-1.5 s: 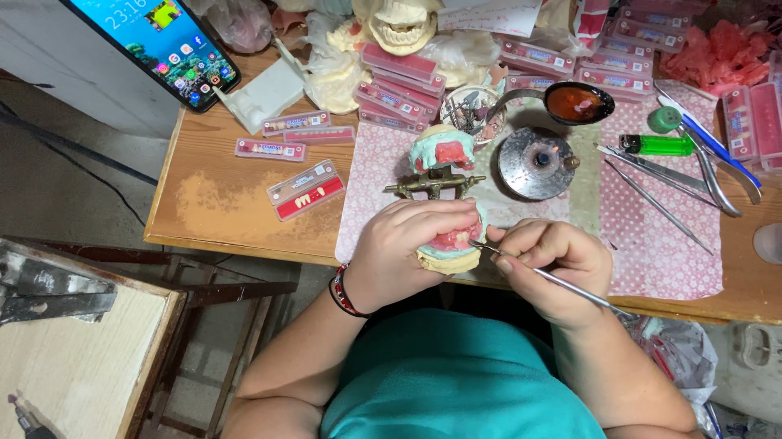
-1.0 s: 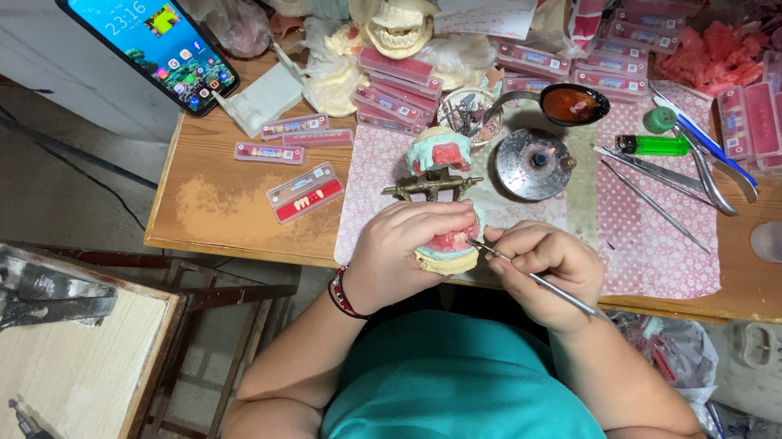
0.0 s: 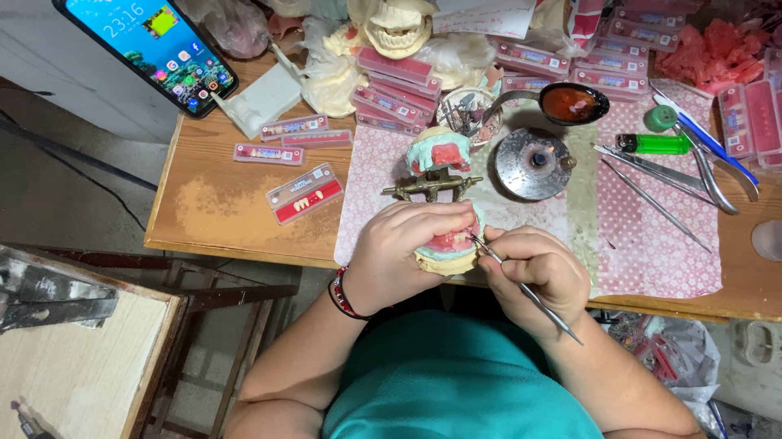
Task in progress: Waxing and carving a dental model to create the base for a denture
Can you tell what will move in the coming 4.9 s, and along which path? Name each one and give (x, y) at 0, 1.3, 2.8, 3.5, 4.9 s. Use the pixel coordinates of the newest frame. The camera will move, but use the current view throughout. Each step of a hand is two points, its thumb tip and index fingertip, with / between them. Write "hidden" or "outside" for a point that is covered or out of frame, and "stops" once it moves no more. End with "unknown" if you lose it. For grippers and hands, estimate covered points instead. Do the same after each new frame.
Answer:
metal wax carving tool: (524, 288) (521, 244) (671, 99) (667, 103) (516, 247)
left hand: (474, 259)/(474, 220) (456, 265)/(443, 220) (462, 259)/(446, 224) (467, 261)/(447, 225) (470, 261)/(472, 219)
right hand: (477, 255)/(500, 270) (470, 227)/(495, 214) (622, 71)/(660, 63) (627, 71)/(662, 73) (474, 244)/(500, 249)

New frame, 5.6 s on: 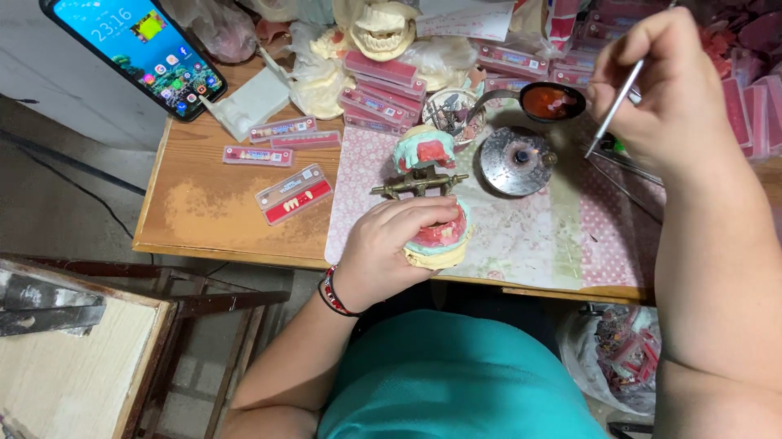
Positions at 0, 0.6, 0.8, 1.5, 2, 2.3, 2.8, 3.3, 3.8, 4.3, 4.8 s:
metal wax carving tool: (632, 80) (631, 76) (636, 84) (552, 245) (567, 244) (553, 243) (573, 236) (648, 147) (647, 154) (639, 182) (583, 188)
left hand: (452, 253)/(456, 216) (450, 253)/(454, 216) (448, 253)/(454, 215) (450, 251)/(450, 205) (450, 251)/(452, 205) (452, 249)/(452, 204) (444, 250)/(450, 209) (445, 252)/(450, 211) (446, 253)/(450, 211) (446, 251)/(451, 211) (430, 258)/(454, 215)
right hand: (598, 92)/(633, 59) (584, 86)/(631, 59) (600, 70)/(608, 54) (503, 241)/(519, 238) (521, 233)/(539, 233) (511, 237)/(525, 238) (531, 228)/(551, 240) (641, 135)/(627, 128) (643, 138)/(630, 135) (633, 160)/(599, 156) (579, 180)/(564, 161)

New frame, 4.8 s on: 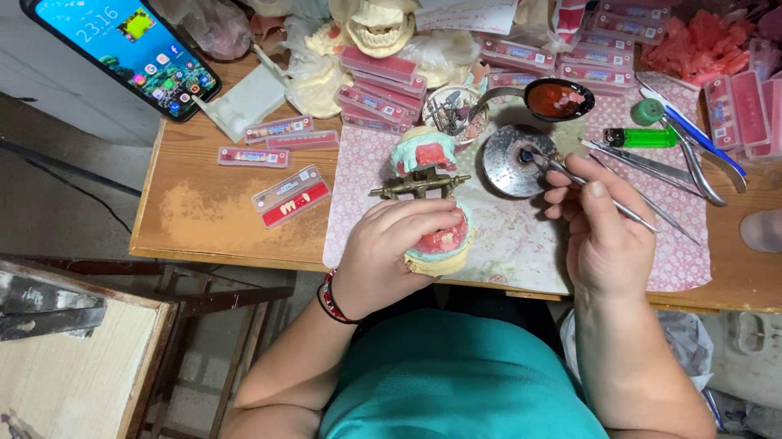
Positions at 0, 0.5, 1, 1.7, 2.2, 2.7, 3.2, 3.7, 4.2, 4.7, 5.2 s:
metal wax carving tool: (593, 190) (586, 209) (513, 214) (505, 215) (502, 213) (500, 221) (506, 215) (505, 216) (504, 218) (579, 209) (610, 190)
left hand: (432, 263)/(457, 220) (435, 260)/(454, 220) (457, 257)/(449, 222) (461, 260)/(448, 217) (463, 262)/(448, 216) (462, 265)/(448, 216) (459, 260)/(447, 218) (457, 259)/(448, 217) (457, 259)/(448, 217) (444, 259)/(451, 218) (432, 277)/(462, 205)
right hand: (588, 182)/(573, 161) (572, 210)/(558, 197) (451, 237)/(488, 234) (449, 237)/(481, 236) (448, 240)/(479, 237) (446, 237)/(471, 238) (449, 240)/(479, 226) (445, 241)/(478, 228) (445, 242)/(476, 230) (555, 198)/(554, 190) (607, 175)/(584, 162)

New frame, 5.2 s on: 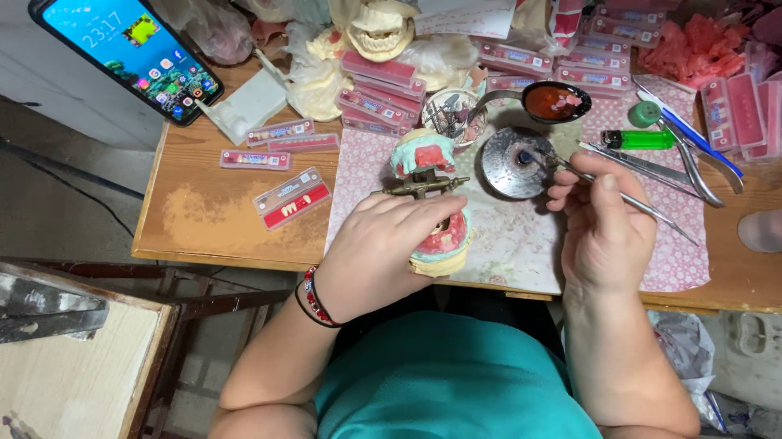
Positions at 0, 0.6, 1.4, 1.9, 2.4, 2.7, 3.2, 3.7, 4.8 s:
metal wax carving tool: (607, 189) (598, 188) (598, 188) (599, 189) (601, 189) (601, 188) (597, 189) (501, 282) (497, 285)
left hand: (431, 276)/(461, 204) (434, 257)/(449, 201) (449, 253)/(445, 201) (445, 254)/(446, 198) (449, 252)/(446, 200) (447, 253)/(445, 200) (450, 253)/(446, 200) stops
right hand: (604, 175)/(581, 162) (599, 177)/(581, 166) (598, 179)/(582, 169) (596, 178)/(583, 169) (598, 180)/(583, 169) (598, 179)/(583, 170) (598, 182)/(584, 171) (496, 292)/(477, 263) (497, 291)/(473, 270)

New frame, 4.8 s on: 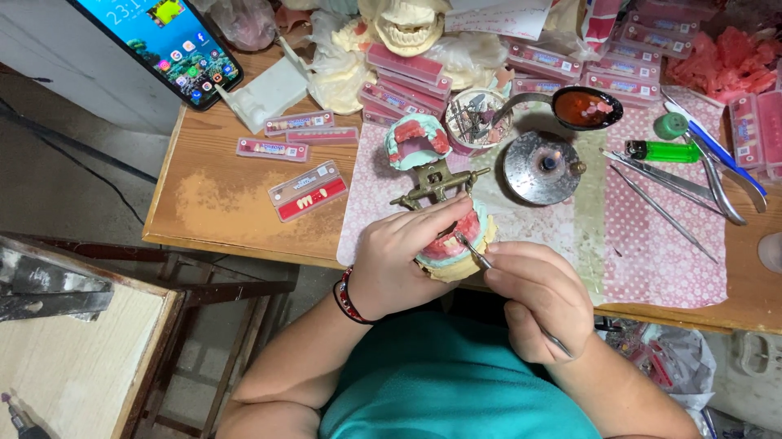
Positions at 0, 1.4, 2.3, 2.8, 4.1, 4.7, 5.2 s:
metal wax carving tool: (516, 295) (614, 210) (616, 208) (527, 304) (521, 304) (514, 308) (520, 311)
right hand: (516, 301)/(491, 277) (611, 197)/(596, 184) (620, 199)/(602, 187) (525, 312)/(505, 287) (519, 313)/(498, 291) (508, 308)/(487, 295) (513, 310)/(493, 296)

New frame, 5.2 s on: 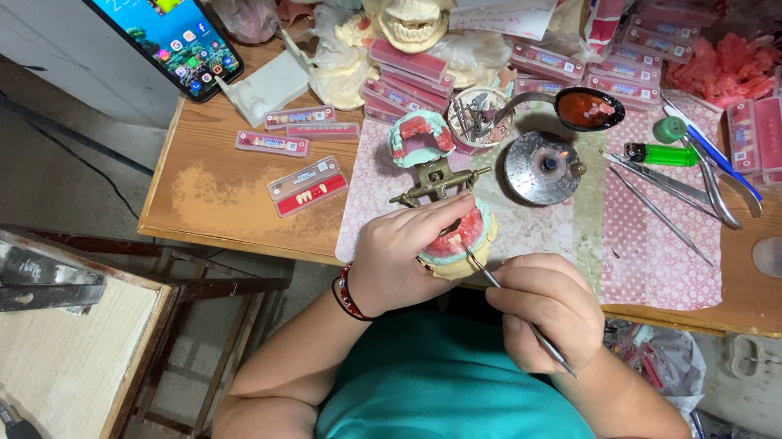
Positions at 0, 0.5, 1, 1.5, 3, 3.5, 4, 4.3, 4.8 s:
articulator with dental models: (441, 188) (440, 188) (440, 187) (440, 187) (441, 192) (442, 194) (439, 193) (438, 194) (426, 193)
metal wax carving tool: (519, 311) (520, 311) (511, 309) (506, 311) (660, 188) (667, 221) (628, 222) (628, 227) (624, 210)
left hand: (470, 257)/(472, 203) (473, 258)/(472, 202) (475, 260)/(471, 203) (479, 262)/(471, 202) (471, 264)/(472, 209) (455, 262)/(475, 210) (438, 271)/(476, 219) (439, 273)/(478, 219) (465, 282)/(464, 204)
right hand: (512, 310)/(492, 296) (514, 311)/(494, 297) (506, 314)/(486, 297) (500, 308)/(479, 298) (644, 186)/(657, 160) (642, 217)/(646, 208) (621, 218)/(612, 213) (654, 251)/(628, 248) (652, 205)/(648, 212)

